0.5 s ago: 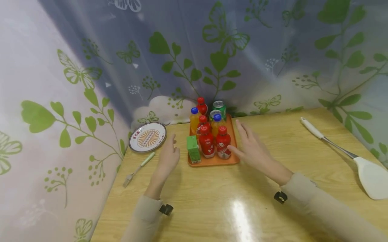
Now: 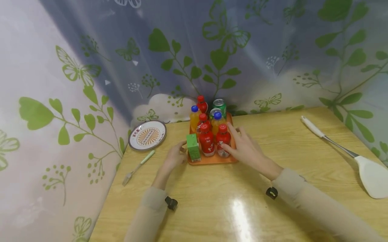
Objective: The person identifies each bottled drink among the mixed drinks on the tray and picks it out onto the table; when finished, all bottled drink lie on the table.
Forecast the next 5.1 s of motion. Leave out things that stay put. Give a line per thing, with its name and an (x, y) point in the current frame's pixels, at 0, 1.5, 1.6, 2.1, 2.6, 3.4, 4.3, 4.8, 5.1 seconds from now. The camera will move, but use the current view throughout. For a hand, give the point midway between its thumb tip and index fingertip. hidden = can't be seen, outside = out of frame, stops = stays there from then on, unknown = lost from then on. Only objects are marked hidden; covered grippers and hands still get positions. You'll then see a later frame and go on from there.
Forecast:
red drink bottle: (223, 141) (225, 139) (227, 138) (237, 127) (244, 116) (244, 108) stops
right hand: (223, 133) (224, 133) (226, 131) (236, 122) (243, 110) (244, 102) stops

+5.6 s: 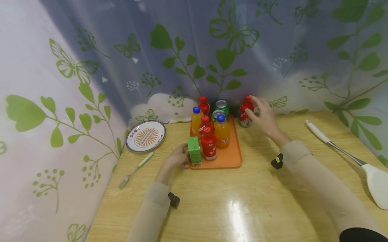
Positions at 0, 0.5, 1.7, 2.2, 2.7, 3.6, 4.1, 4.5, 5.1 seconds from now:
orange soda bottle with blue cap: (222, 132) (222, 132) (222, 132) (222, 131) (225, 128) (240, 121) (257, 113) (263, 112) (267, 109)
right hand: (245, 104) (226, 120) (220, 124) (221, 122) (224, 120) (240, 112) (257, 104) (262, 103) (265, 101)

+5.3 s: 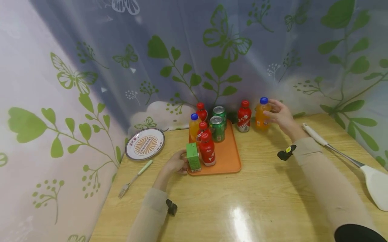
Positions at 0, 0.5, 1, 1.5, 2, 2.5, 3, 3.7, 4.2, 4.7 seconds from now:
right hand: (260, 107) (259, 107) (260, 107) (262, 107) (242, 115) (220, 133) (210, 141) (207, 143) (206, 144) (208, 142)

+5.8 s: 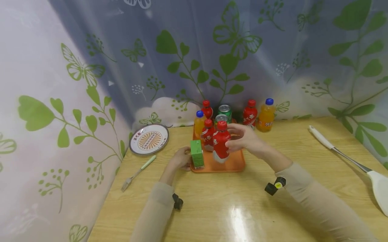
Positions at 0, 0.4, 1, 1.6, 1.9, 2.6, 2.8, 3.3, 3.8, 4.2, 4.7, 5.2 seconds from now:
red drink bottle: (221, 142) (228, 135) (242, 129) (262, 121) (272, 120) (287, 114) stops
right hand: (223, 134) (229, 128) (244, 123) (260, 115) (268, 113) (283, 108) (284, 107) (284, 108) (284, 108) (286, 107) (250, 113) (220, 125)

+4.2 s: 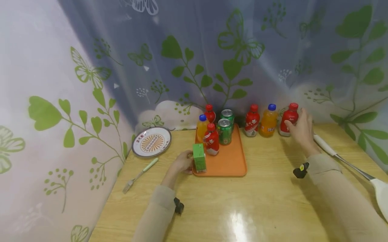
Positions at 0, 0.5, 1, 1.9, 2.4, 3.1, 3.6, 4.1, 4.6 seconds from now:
red drink bottle: (212, 140) (212, 140) (212, 140) (212, 140) (211, 139) (216, 136) (219, 135) (224, 134) (235, 130)
right hand: (288, 112) (252, 117) (223, 129) (211, 133) (210, 134) (214, 131) (219, 128) (226, 127) (236, 123)

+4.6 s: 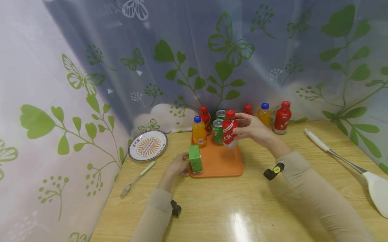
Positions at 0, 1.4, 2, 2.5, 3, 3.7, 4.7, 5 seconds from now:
red drink bottle: (230, 130) (253, 130) stops
right hand: (230, 123) (253, 122) (254, 124) (254, 125) (256, 116) (219, 125) (198, 125) (199, 125)

